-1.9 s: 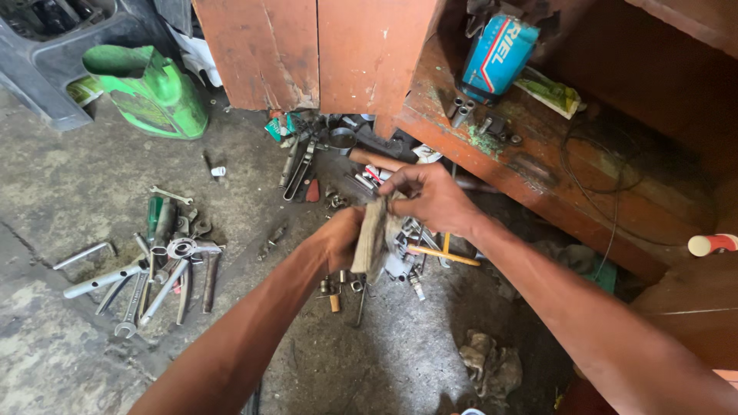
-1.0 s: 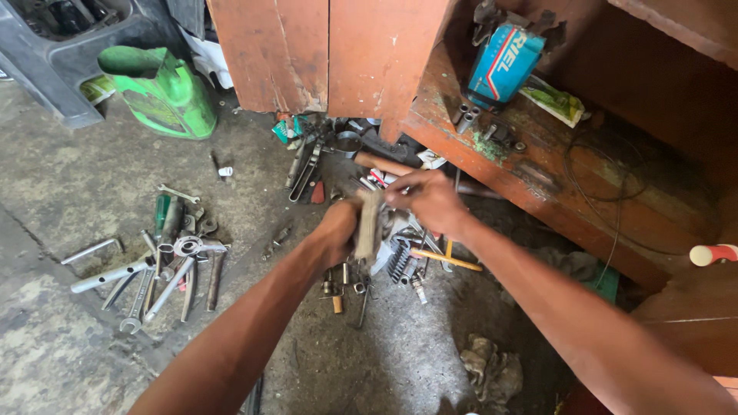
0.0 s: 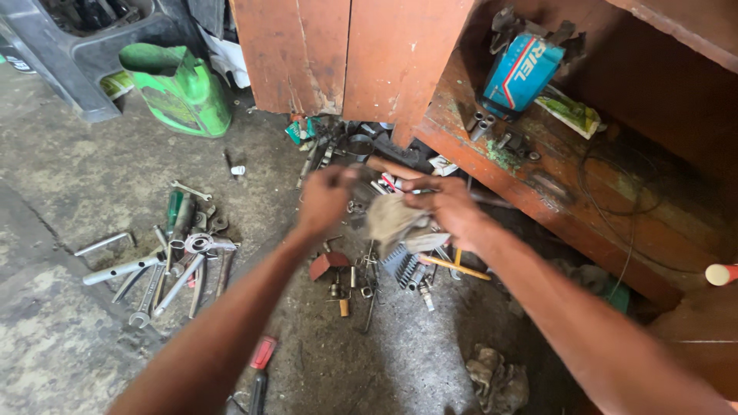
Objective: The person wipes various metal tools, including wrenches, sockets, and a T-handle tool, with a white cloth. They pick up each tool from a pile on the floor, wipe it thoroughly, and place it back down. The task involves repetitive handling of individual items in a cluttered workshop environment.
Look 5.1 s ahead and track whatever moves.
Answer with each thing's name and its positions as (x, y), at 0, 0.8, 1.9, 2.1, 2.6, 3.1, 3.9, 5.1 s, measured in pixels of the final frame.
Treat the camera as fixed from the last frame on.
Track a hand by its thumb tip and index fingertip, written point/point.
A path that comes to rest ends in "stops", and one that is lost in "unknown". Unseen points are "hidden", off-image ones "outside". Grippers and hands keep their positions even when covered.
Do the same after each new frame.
dirty white cloth: (398, 221) (445, 205) (464, 200) (460, 203) (465, 220) (454, 219) (433, 204) (409, 215)
small steel socket: (349, 175) (229, 209) hidden hidden hidden hidden hidden hidden
short chrome socket: hidden hidden hidden hidden hidden hidden (395, 177) (423, 167)
left hand: (351, 174)/(350, 180) (230, 214)/(227, 195) (385, 192)/(392, 165) (386, 188)/(391, 158) (391, 189)/(391, 183) (382, 204)/(391, 192) (393, 183)/(401, 179) (421, 185)/(423, 175)
right hand: (408, 198)/(403, 190) (469, 183)/(465, 173) (472, 173)/(463, 180) (469, 177)/(462, 183) (475, 198)/(468, 204) (466, 195)/(457, 203) (456, 152)/(446, 164) (438, 147)/(439, 157)

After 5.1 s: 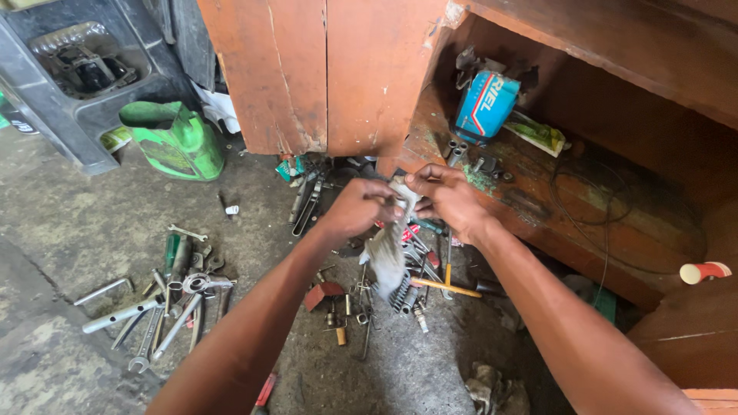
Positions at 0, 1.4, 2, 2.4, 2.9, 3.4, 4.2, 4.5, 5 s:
dirty white cloth: (389, 244) (389, 236) (389, 229) (398, 231) (409, 227) (390, 232) (419, 224) (393, 237) (389, 232)
short chrome socket: (398, 198) hidden hidden (392, 225) (379, 229) (378, 226) (376, 222) (374, 219) (369, 213)
left hand: (398, 215)/(399, 205) (384, 229)/(384, 216) (363, 219)/(364, 220) (391, 206)/(389, 218) (375, 223)/(384, 207) (373, 214)/(385, 211) (378, 224)/(382, 206) (384, 232)/(378, 196) (362, 211)/(375, 206)
right hand: (409, 180)/(411, 189) (391, 221)/(378, 214) (410, 230)/(394, 213) (411, 222)/(397, 215) (419, 205)/(402, 213) (404, 229)/(388, 213) (429, 210)/(418, 212) (399, 231)/(387, 220) (404, 220)/(387, 208)

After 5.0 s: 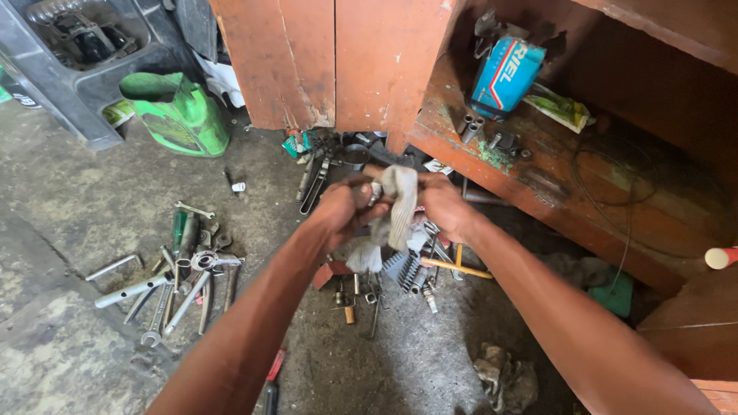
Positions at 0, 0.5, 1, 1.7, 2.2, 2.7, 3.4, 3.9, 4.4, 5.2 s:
dirty white cloth: (395, 210) (433, 192) (436, 186) (487, 206) (480, 225) (466, 225) (435, 222) (417, 230) (406, 233) (412, 243)
short chrome socket: (375, 190) hidden hidden (286, 200) stops
chrome socket: hidden hidden hidden hidden hidden hidden (388, 194) (398, 200) stops
left hand: (368, 188)/(380, 182) (250, 221)/(250, 221) (206, 249)/(183, 240) (367, 228)/(368, 224) (389, 219)/(390, 211) (388, 222)/(389, 213) (385, 195)/(387, 194) (397, 204)/(388, 213) (396, 200)/(393, 218) (392, 206)/(385, 216)
right hand: (411, 197)/(394, 185) (455, 168)/(434, 171) (458, 162)/(440, 158) (506, 165)/(487, 169) (490, 193)/(479, 194) (468, 195)/(458, 199) (427, 191)/(414, 192) (410, 190)/(400, 193) (399, 203)/(391, 202) (408, 196)/(393, 186)

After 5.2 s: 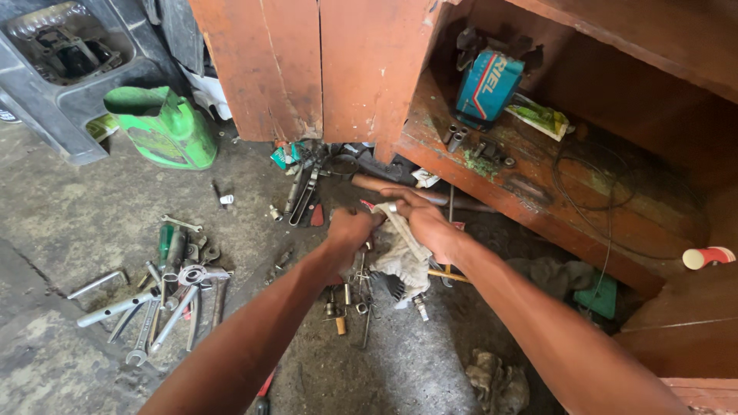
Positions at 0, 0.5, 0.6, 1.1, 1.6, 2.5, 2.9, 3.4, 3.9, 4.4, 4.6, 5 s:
dirty white cloth: (401, 251) (405, 253) (406, 252) (405, 254) (411, 266) (425, 254) (461, 265) (457, 263) (459, 252) (451, 253) (451, 253) (440, 255)
chrome socket: (390, 209) (396, 206) (395, 207) (390, 206) (393, 214) (308, 202) hidden hidden hidden hidden hidden hidden
left hand: (380, 215)/(374, 226) (385, 221)/(386, 226) (385, 222)/(386, 228) (394, 232)/(391, 238) (397, 236)/(398, 237) (300, 211)/(308, 202) (211, 232)/(210, 224) (210, 255)/(209, 244) (277, 228)/(273, 211) (281, 228)/(281, 218) (282, 229)/(282, 219) (221, 244)/(214, 227)
right hand: (395, 205)/(381, 195) (391, 211)/(380, 197) (389, 211)/(379, 197) (400, 208)/(389, 186) (390, 220)/(378, 203) (441, 207)/(433, 195) (466, 210)/(464, 208) (448, 208)/(449, 203) (437, 202)/(437, 197) (420, 209)/(414, 203) (417, 209)/(411, 204) (404, 216)/(398, 212)

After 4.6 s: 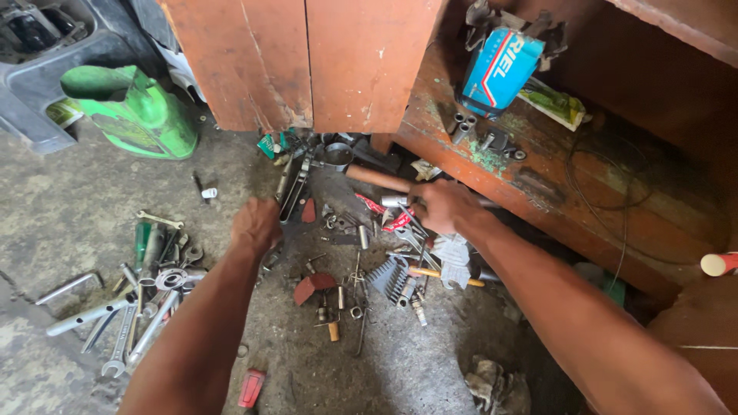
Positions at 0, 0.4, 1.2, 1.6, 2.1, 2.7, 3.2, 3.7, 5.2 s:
dirty white cloth: (453, 258) (442, 260) (450, 268) (446, 265) (438, 254) (434, 230) (418, 224) (400, 235) (388, 255)
long chrome socket: (363, 236) (363, 236) (363, 236) (363, 236) (363, 236) (369, 219) (374, 201) hidden hidden
left hand: (270, 228)/(271, 216) (203, 246)/(195, 227) (161, 262)/(158, 255) (255, 233)/(255, 224) (367, 239)/(357, 225) (369, 239)/(362, 234) (372, 209)/(377, 212) (397, 211)/(378, 214) (367, 207)/(367, 222)
right hand: (418, 210)/(412, 204) (404, 218)/(397, 213) (412, 233)/(407, 221) (407, 230)/(402, 224) (421, 216)/(417, 213) (450, 198)/(433, 192) (435, 193)/(414, 191) (405, 207)/(393, 193) (380, 216)/(383, 211)

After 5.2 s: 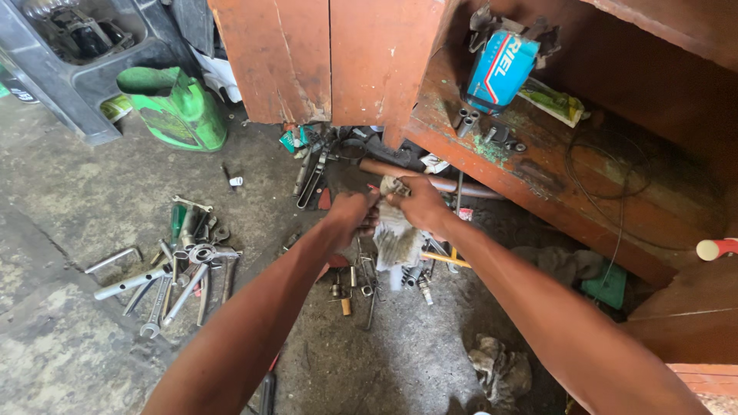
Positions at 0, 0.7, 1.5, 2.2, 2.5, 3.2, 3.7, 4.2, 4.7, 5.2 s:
dirty white cloth: (395, 236) (397, 230) (551, 191) (501, 236) (453, 243) (397, 249) (384, 245) (374, 231) (386, 229) (372, 241)
yellow T-handle wrench: (453, 251) (453, 251) (453, 251) (444, 250) (427, 238) (375, 178) (359, 165) (307, 189) (293, 182) (267, 179)
left hand: (377, 192)/(377, 206) (383, 203)/(393, 210) (227, 238)/(212, 234) (232, 237)/(229, 216) (288, 220)/(286, 211) (378, 177)/(373, 198) (366, 161)/(350, 171) (302, 156)/(285, 165) (275, 152)/(256, 154) (297, 170)/(319, 178)
right hand: (389, 198)/(391, 195) (382, 207)/(382, 198) (470, 193)/(480, 187) (460, 255)/(444, 246) (423, 253)/(426, 232) (383, 202)/(381, 182) (363, 198)/(365, 192) (363, 210)/(388, 217) (373, 203)/(368, 198) (369, 228)/(367, 228)

